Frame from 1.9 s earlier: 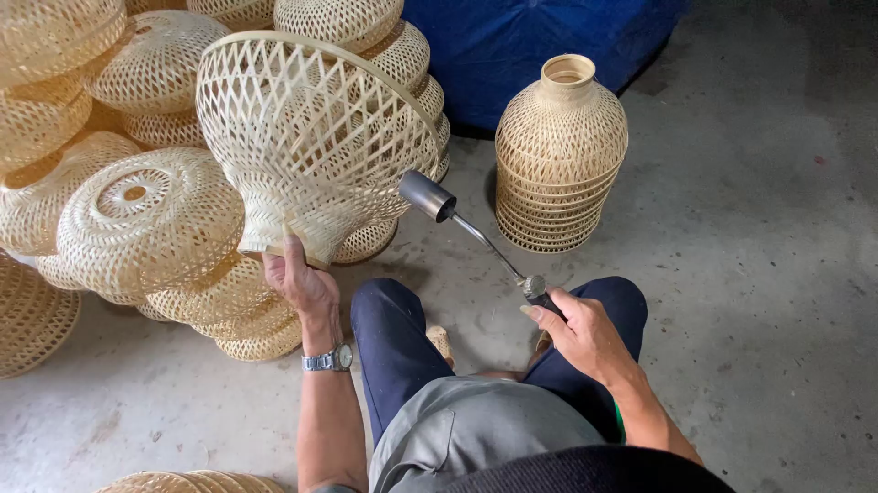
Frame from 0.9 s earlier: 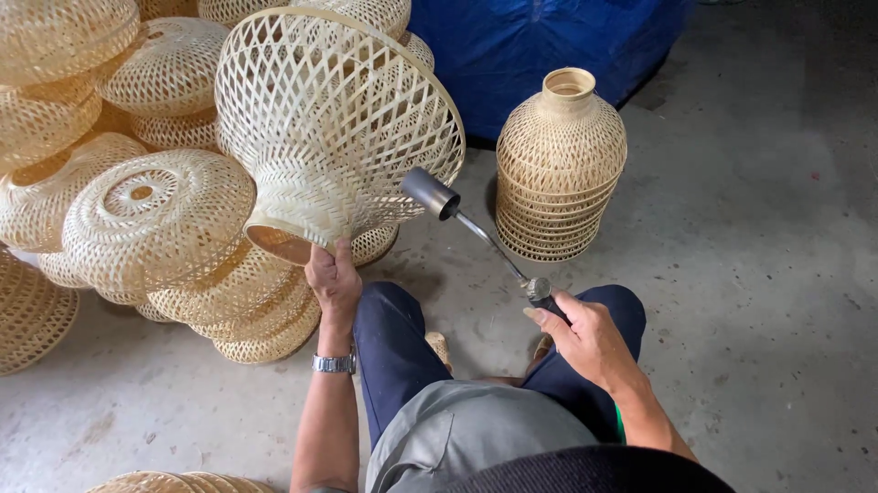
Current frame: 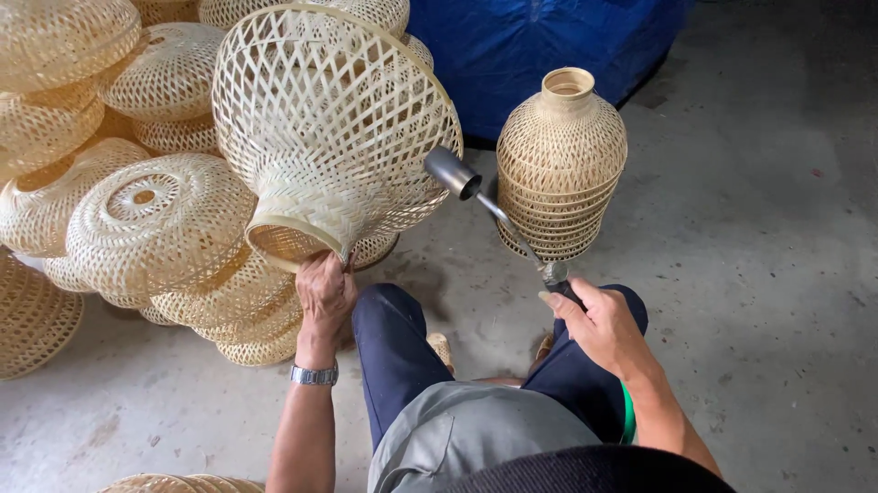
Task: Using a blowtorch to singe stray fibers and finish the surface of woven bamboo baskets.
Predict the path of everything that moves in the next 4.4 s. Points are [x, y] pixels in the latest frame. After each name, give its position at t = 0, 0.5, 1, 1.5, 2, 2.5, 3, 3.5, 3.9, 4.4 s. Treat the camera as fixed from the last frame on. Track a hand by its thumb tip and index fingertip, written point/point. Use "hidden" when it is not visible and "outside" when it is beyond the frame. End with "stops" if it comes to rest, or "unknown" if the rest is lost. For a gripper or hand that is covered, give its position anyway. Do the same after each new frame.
flared woven bamboo basket: [332, 131] [346, 142] [344, 141] [344, 149] [343, 153] [338, 157] [346, 159] [347, 165] [361, 168] [363, 175]
gas blowtorch with green hose: [512, 230] [507, 231] [532, 175] [545, 158] [550, 155] [538, 175] [494, 209] [490, 200] [481, 210] [494, 212]
left hand: [346, 261]/[346, 254] [342, 268]/[355, 251] [334, 268]/[343, 254] [325, 270]/[330, 255] [321, 274]/[324, 258] [315, 276]/[319, 260] [320, 273]/[322, 263] [324, 273]/[325, 259] [326, 270]/[327, 258] [336, 265]/[330, 262]
right hand: [551, 300]/[549, 292] [551, 298]/[550, 285] [582, 244]/[583, 218] [591, 209]/[609, 222] [601, 205]/[618, 214] [593, 218]/[616, 234] [563, 244]/[572, 242] [552, 242]/[556, 233] [558, 245]/[554, 232] [568, 252]/[565, 227]

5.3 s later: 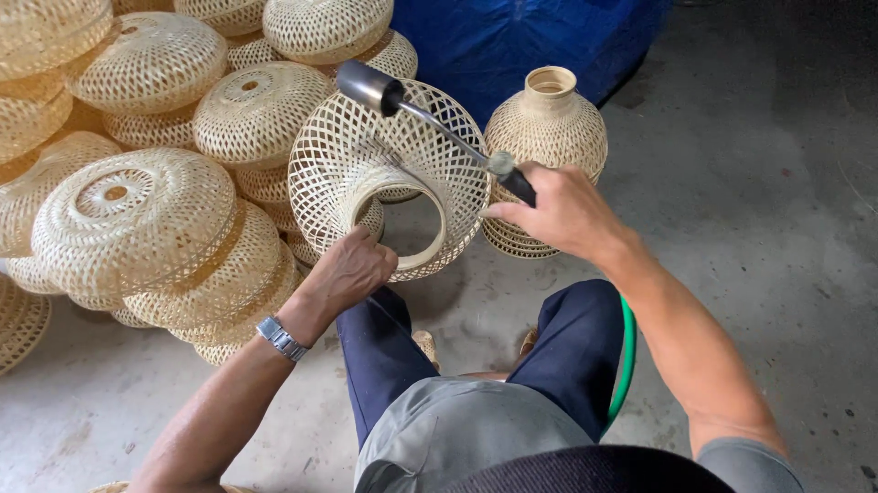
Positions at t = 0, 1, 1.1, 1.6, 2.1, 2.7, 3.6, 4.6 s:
flared woven bamboo basket: [390, 183] [496, 238] [490, 255] [466, 220] [404, 196] [345, 156] [360, 121] [341, 127]
gas blowtorch with green hose: [450, 134] [396, 167] [411, 151] [403, 143] [460, 187] [485, 238] [493, 229] [506, 240]
left hand: [382, 263]/[369, 265] [423, 253]/[443, 230] [415, 247]/[445, 219] [442, 252]/[420, 244] [402, 229]/[384, 217] [354, 224]/[334, 204] [332, 225]/[321, 203] [320, 244]/[309, 224]
right hand: [489, 215]/[517, 196] [466, 200]/[474, 186] [482, 184]/[488, 178] [466, 189]/[473, 179] [506, 246]/[515, 220] [533, 299]/[536, 269] [536, 293]/[537, 272] [547, 306]/[556, 278]

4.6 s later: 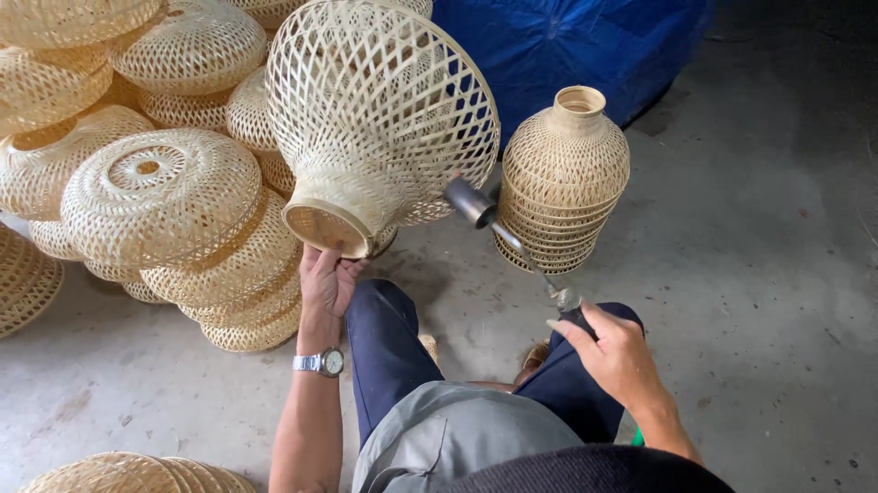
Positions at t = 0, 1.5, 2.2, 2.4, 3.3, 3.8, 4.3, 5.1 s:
flared woven bamboo basket: [370, 126] [349, 127] [341, 133] [340, 135] [364, 139] [365, 139] [373, 150] [430, 241]
gas blowtorch with green hose: [525, 255] [531, 241] [555, 220] [555, 223] [514, 246] [509, 238] [493, 235] [531, 226]
left hand: [336, 240]/[327, 218] [323, 252]/[310, 230] [303, 253]/[292, 231] [299, 251]/[290, 230] [286, 243]/[286, 217] [302, 230]/[298, 203] [323, 227]/[320, 200] [341, 221]/[357, 202]
right hand: [560, 325]/[572, 298] [563, 310]/[571, 286] [583, 287]/[593, 256] [580, 290]/[587, 258] [560, 315]/[561, 290] [557, 306]/[559, 277] [545, 293]/[549, 258] [587, 287]/[587, 256]

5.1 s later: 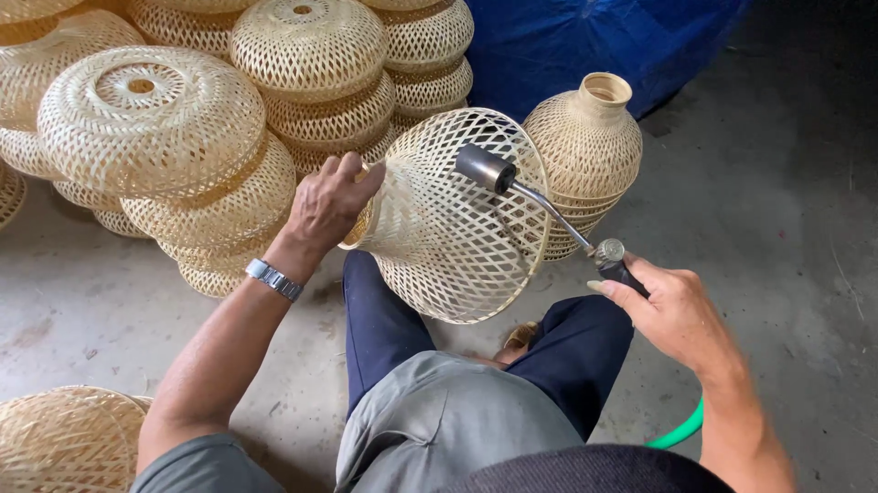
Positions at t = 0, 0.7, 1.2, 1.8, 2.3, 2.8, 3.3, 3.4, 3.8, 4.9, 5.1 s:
flared woven bamboo basket: [447, 215] [469, 239] [442, 259] [381, 239] [364, 234] [359, 234] [353, 214] [350, 209] [341, 177] [403, 192] [395, 176]
gas blowtorch with green hose: [557, 215] [549, 244] [598, 213] [650, 254] [624, 250] [643, 216] [643, 215] [642, 218] [635, 227] [569, 189] [579, 208]
left hand: [358, 180]/[377, 162] [407, 238]/[389, 196] [364, 186]/[371, 161] [274, 139]/[271, 125] [263, 138]/[260, 128] [254, 155]/[251, 139] [279, 187]/[287, 170] [286, 192]/[295, 177] [307, 213]/[316, 204] [314, 219]/[326, 217] [301, 213]/[313, 205]
right hand: [605, 285]/[609, 254] [602, 306]/[607, 294] [663, 284]/[655, 262] [731, 323]/[727, 320] [707, 320]/[699, 309] [702, 283]/[699, 281] [692, 280]/[692, 279] [691, 282]/[695, 289] [683, 286]/[687, 294] [600, 252]/[616, 224] [611, 267]/[629, 245]

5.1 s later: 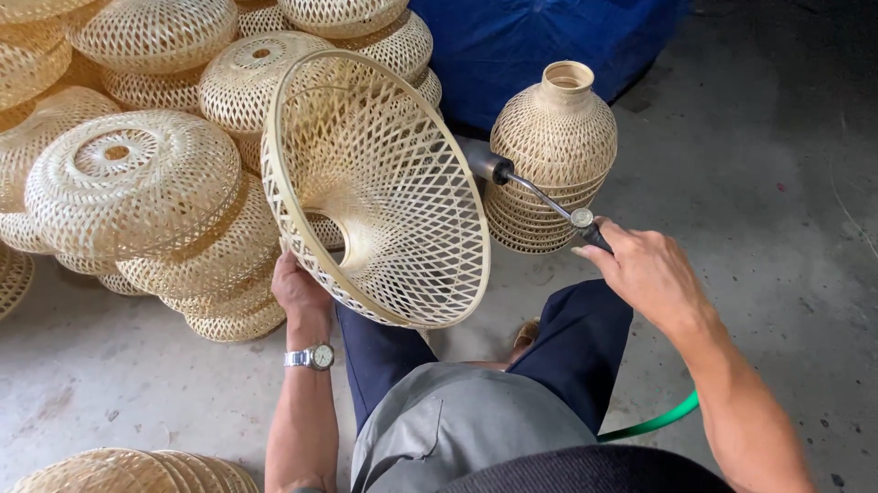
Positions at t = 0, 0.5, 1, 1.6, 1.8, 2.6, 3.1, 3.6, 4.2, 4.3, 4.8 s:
flared woven bamboo basket: [370, 197] [324, 186] [289, 177] [302, 164] [309, 159] [369, 189] [404, 221] [422, 235] [428, 261] [430, 261] [460, 264]
gas blowtorch with green hose: [543, 197] [560, 221] [559, 239] [546, 264] [542, 263] [528, 229] [524, 174] [480, 199] [579, 161] [582, 160] [591, 149]
left hand: [286, 248]/[295, 238] [255, 259]/[281, 255] [275, 260]/[273, 245] [244, 242]/[245, 226] [246, 240]/[244, 229] [278, 230]/[283, 231] [309, 239]/[312, 239] [344, 263]/[356, 262] [371, 286]/[383, 277] [376, 286]/[387, 273] [337, 281]/[353, 264]
right hand: [583, 249]/[598, 225] [611, 272]/[623, 267] [613, 288]/[614, 279] [606, 313]/[605, 304] [612, 316]/[610, 308] [604, 289]/[590, 275] [582, 246]/[573, 236] [527, 259]/[528, 231] [556, 246]/[572, 248] [563, 241]/[572, 243] [575, 225]/[590, 230]

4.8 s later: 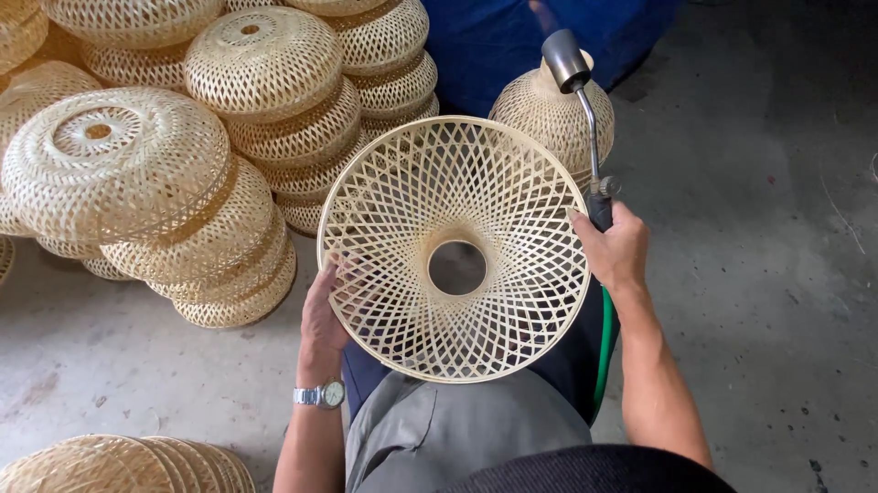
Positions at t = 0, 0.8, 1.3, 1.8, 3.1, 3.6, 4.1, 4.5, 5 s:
flared woven bamboo basket: [454, 249] [448, 226] [455, 228] [449, 227] [360, 169] [352, 142] [361, 136] [371, 130] [387, 125]
gas blowtorch with green hose: [593, 134] [487, 190] [477, 195] [493, 192] [513, 203] [505, 227] [485, 221] [494, 228] [484, 228]
left hand: [328, 264]/[344, 247] [343, 248]/[324, 212] [347, 245]/[331, 213] [344, 249]/[327, 219] [299, 248]/[258, 228] [290, 235]/[246, 213] [285, 237]/[240, 212] [283, 224]/[249, 194] [291, 218]/[257, 190]
right hand: [573, 212]/[588, 218] [516, 239]/[535, 246] [506, 244]/[522, 243] [520, 247]/[534, 248] [535, 259]/[552, 264] [532, 276]/[557, 285] [512, 269]/[533, 276] [530, 277]/[548, 276] [523, 273]/[544, 267]

